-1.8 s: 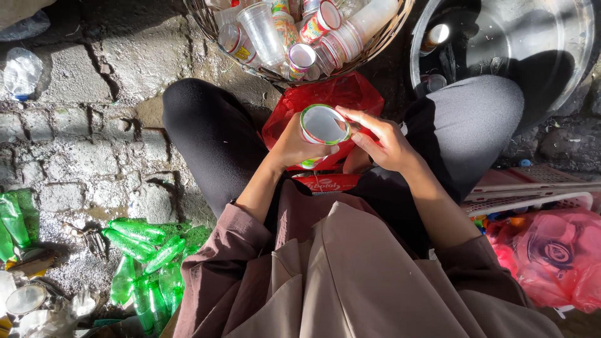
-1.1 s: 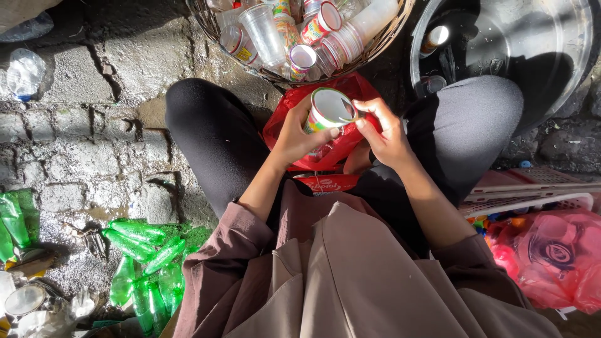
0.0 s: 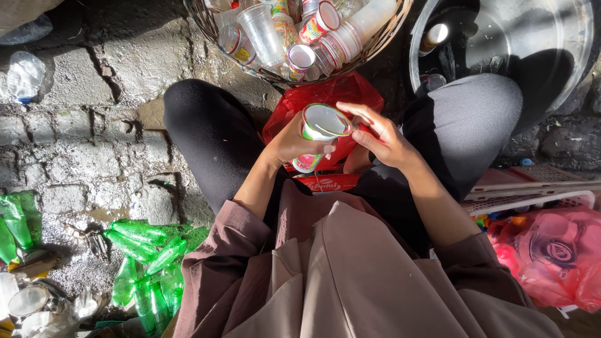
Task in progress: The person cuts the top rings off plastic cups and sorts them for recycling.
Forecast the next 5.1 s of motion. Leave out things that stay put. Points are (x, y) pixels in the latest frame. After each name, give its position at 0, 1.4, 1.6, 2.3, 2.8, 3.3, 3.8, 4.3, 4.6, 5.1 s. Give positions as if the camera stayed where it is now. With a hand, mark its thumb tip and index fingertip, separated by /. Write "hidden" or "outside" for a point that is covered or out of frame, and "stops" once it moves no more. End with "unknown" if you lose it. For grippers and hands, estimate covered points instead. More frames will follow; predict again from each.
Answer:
white plastic cup with green fruit label: (317, 137) (318, 133) (318, 134) (325, 118) (320, 137) (324, 104) (319, 103) (313, 102) stops
green plastic cup rim ring: (327, 121) (327, 120) (328, 123) (335, 111) (329, 130) (326, 97) (320, 101) (314, 101) stops
red-handled cutter knife: (362, 128) (359, 132) (361, 134) (368, 124) (360, 135) (355, 110) (349, 115) (343, 114) stops
left hand: (327, 152)/(334, 131) (331, 146)/(333, 126) (331, 151)/(336, 131) (339, 143)/(333, 107) (330, 157)/(337, 136) (340, 117)/(330, 105) (326, 116)/(335, 112) (324, 115)/(325, 109) (324, 112)/(330, 109) (322, 110)/(326, 109)
right hand: (350, 134)/(339, 109) (348, 137)/(340, 103) (348, 141)/(340, 113) (353, 128)/(350, 113) (349, 137)/(339, 116) (347, 114)/(346, 93) (340, 118)/(336, 101) (339, 119)/(331, 97) stops

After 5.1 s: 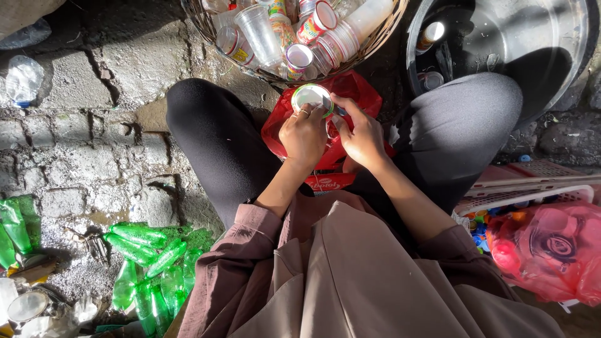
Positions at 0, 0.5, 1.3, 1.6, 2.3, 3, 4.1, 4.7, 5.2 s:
white plastic cup with green fruit label: (312, 101) (325, 114) (334, 143) (333, 143) (337, 160) (338, 165) (330, 195) (298, 149) (291, 123)
green plastic cup rim ring: (313, 100) (329, 108) (340, 140) (336, 141) (341, 159) (344, 166) (349, 183) (339, 105) (329, 115)
red-handled cutter knife: (341, 113) (353, 123) (378, 146) (377, 147) (377, 153) (379, 156) (385, 168) (366, 153) (338, 141)
left hand: (320, 111)/(324, 109) (345, 130)/(324, 96) (345, 162)/(337, 130) (345, 160)/(338, 125) (348, 188)/(350, 154) (329, 196)/(345, 179) (353, 165)/(354, 180) (295, 115)/(310, 135) (274, 94)/(293, 80)
right hand: (336, 121)/(331, 98) (349, 122)/(339, 99) (370, 151)/(358, 129) (368, 149)/(351, 120) (368, 159)/(351, 126) (372, 161)/(356, 136) (381, 176)/(365, 148) (354, 115)/(346, 114) (321, 120)/(325, 134)

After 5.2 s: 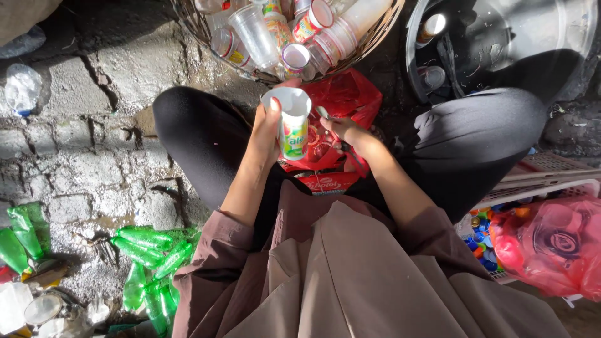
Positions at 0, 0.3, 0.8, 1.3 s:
white plastic cup with green fruit label: (291, 123) (299, 96) (467, 9) (449, 7)
green plastic cup rim ring: (331, 110) (326, 115) (319, 123) (319, 123)
red-handled cutter knife: (340, 139) (347, 117) outside (455, 1)
left hand: (273, 94)/(292, 79) (261, 83)/(283, 65) (282, 86)/(285, 78) (276, 83)/(281, 79)
right hand: (322, 117)/(326, 131) (316, 111)/(328, 107) (475, 15)/(490, 8) (451, 11)/(456, 5)

